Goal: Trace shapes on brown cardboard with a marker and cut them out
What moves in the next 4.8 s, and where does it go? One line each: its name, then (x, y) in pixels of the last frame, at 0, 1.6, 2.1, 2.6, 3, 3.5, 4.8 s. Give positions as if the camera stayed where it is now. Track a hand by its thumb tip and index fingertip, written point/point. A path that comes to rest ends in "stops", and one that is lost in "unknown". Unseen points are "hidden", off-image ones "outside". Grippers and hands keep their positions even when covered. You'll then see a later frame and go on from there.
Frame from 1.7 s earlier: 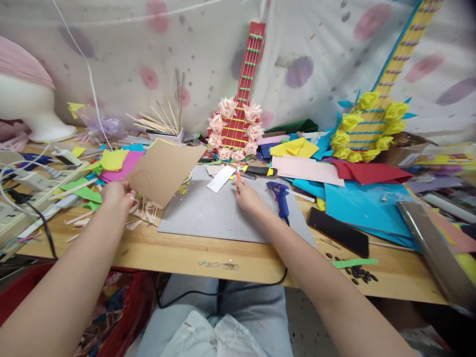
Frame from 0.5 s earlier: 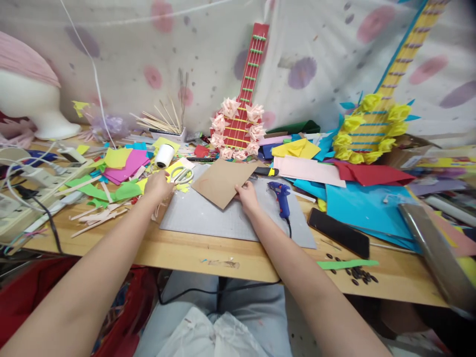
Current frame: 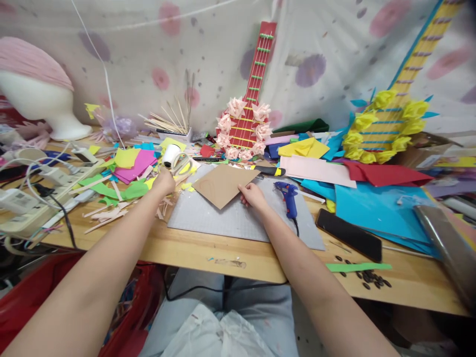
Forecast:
large brown cardboard sheet: (225, 184) (220, 180) (224, 169) (203, 159) (204, 162) (208, 164) (208, 165)
white-handled scissors: (180, 167) hidden (251, 179) (247, 189) (240, 190) (237, 190) (236, 188)
left hand: (180, 175)/(170, 173) (200, 181)/(198, 173) (208, 181)/(205, 177) (194, 180)/(189, 178) (194, 182)/(190, 179) stops

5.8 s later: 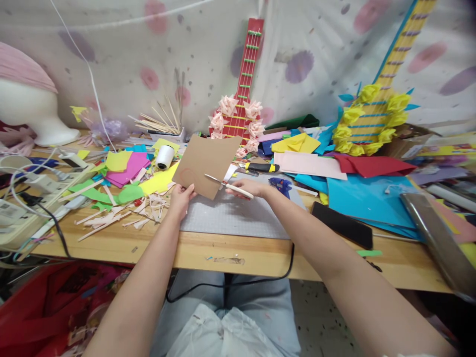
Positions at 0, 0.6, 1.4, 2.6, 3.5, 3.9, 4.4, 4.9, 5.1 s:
large brown cardboard sheet: (206, 166) (204, 163) (217, 168) (213, 167) (219, 163) (209, 165) (217, 168) stops
left hand: (196, 184)/(191, 182) (193, 184)/(189, 181) (205, 186)/(200, 183) (198, 183)/(198, 177) (201, 177)/(197, 170) (194, 178)/(193, 172) (204, 181)/(204, 176) stops
right hand: (224, 192)/(233, 196) (222, 194)/(231, 197) (229, 197)/(235, 198) (224, 192)/(233, 201) (227, 186)/(233, 204) (231, 188)/(234, 206) (226, 183)/(231, 199) (224, 184)/(234, 196) (224, 185)/(234, 195)

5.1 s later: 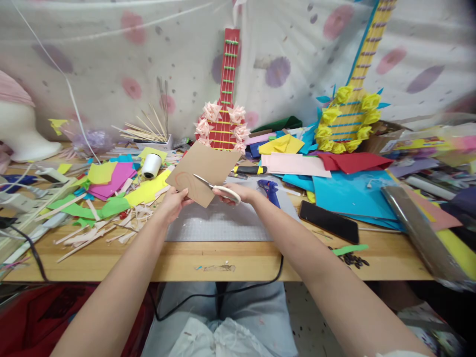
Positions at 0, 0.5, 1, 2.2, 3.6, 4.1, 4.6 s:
large brown cardboard sheet: (203, 173) (205, 175) (203, 175) (212, 174) (207, 183) (184, 178) (161, 173)
white-handled scissors: (217, 188) (220, 189) (218, 189) (210, 183) (243, 183) stops
left hand: (190, 190)/(191, 185) (192, 190)/(193, 184) (190, 190)/(187, 184) (198, 194)/(198, 188) (196, 180)/(192, 180) unknown
right hand: (211, 192)/(222, 201) (215, 193)/(223, 202) (213, 190)/(220, 204) (201, 188)/(216, 194) (230, 185)/(237, 184) (231, 187)/(238, 186) (227, 188)/(235, 188)

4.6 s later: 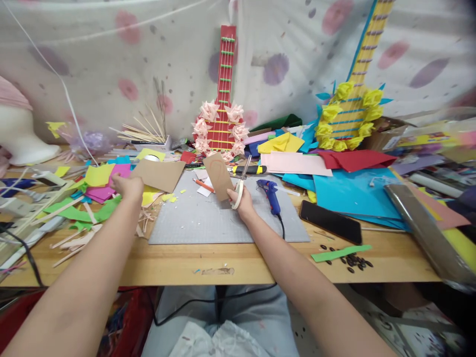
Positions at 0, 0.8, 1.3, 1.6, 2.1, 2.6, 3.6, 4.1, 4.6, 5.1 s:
white-handled scissors: (241, 186) (237, 186) (227, 193) (218, 196) (218, 194) (220, 195) stops
small cardboard piece with traced shape: (219, 177) (209, 187) (182, 182) (183, 181) (187, 183) (191, 183) stops
left hand: (140, 179)/(121, 170) (209, 196)/(205, 198) (185, 188)/(187, 189) (186, 189)/(188, 188) (192, 188)/(193, 187) (194, 189)/(195, 188) stops
right hand: (226, 189)/(233, 189) (225, 193)/(230, 191) (219, 197)/(226, 196) (210, 207)/(220, 209) (211, 201)/(222, 207) (211, 203)/(224, 209) (215, 201)/(227, 208) (215, 204)/(226, 207) stops

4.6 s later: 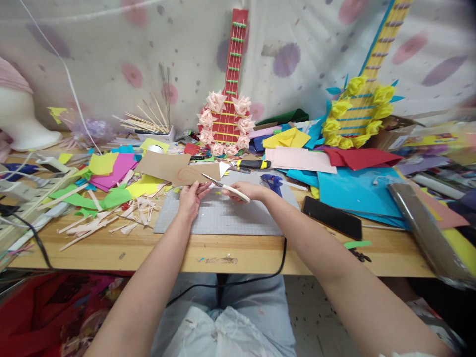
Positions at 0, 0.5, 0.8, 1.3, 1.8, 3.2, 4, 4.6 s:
small cardboard piece with traced shape: (196, 175) (196, 175) (197, 176) (197, 176) (198, 176) (206, 179) stops
left hand: (199, 180)/(201, 183) (198, 179)/(201, 180) (201, 180)/(204, 183) (201, 179)/(204, 183) (201, 180)/(204, 184) (211, 185)/(214, 190) (216, 187)/(219, 189) (218, 189)/(221, 191)

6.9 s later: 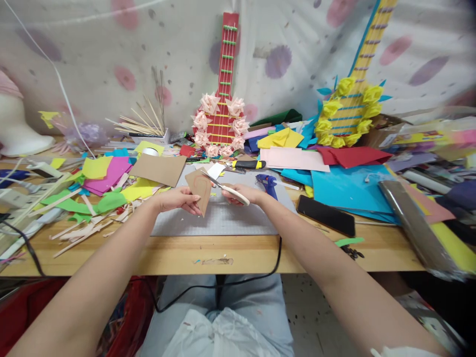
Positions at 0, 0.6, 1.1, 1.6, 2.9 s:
left hand: (205, 200)/(199, 203) (205, 200)/(199, 205) (200, 201)/(197, 203) (195, 202)/(195, 204) (205, 188)/(198, 190)

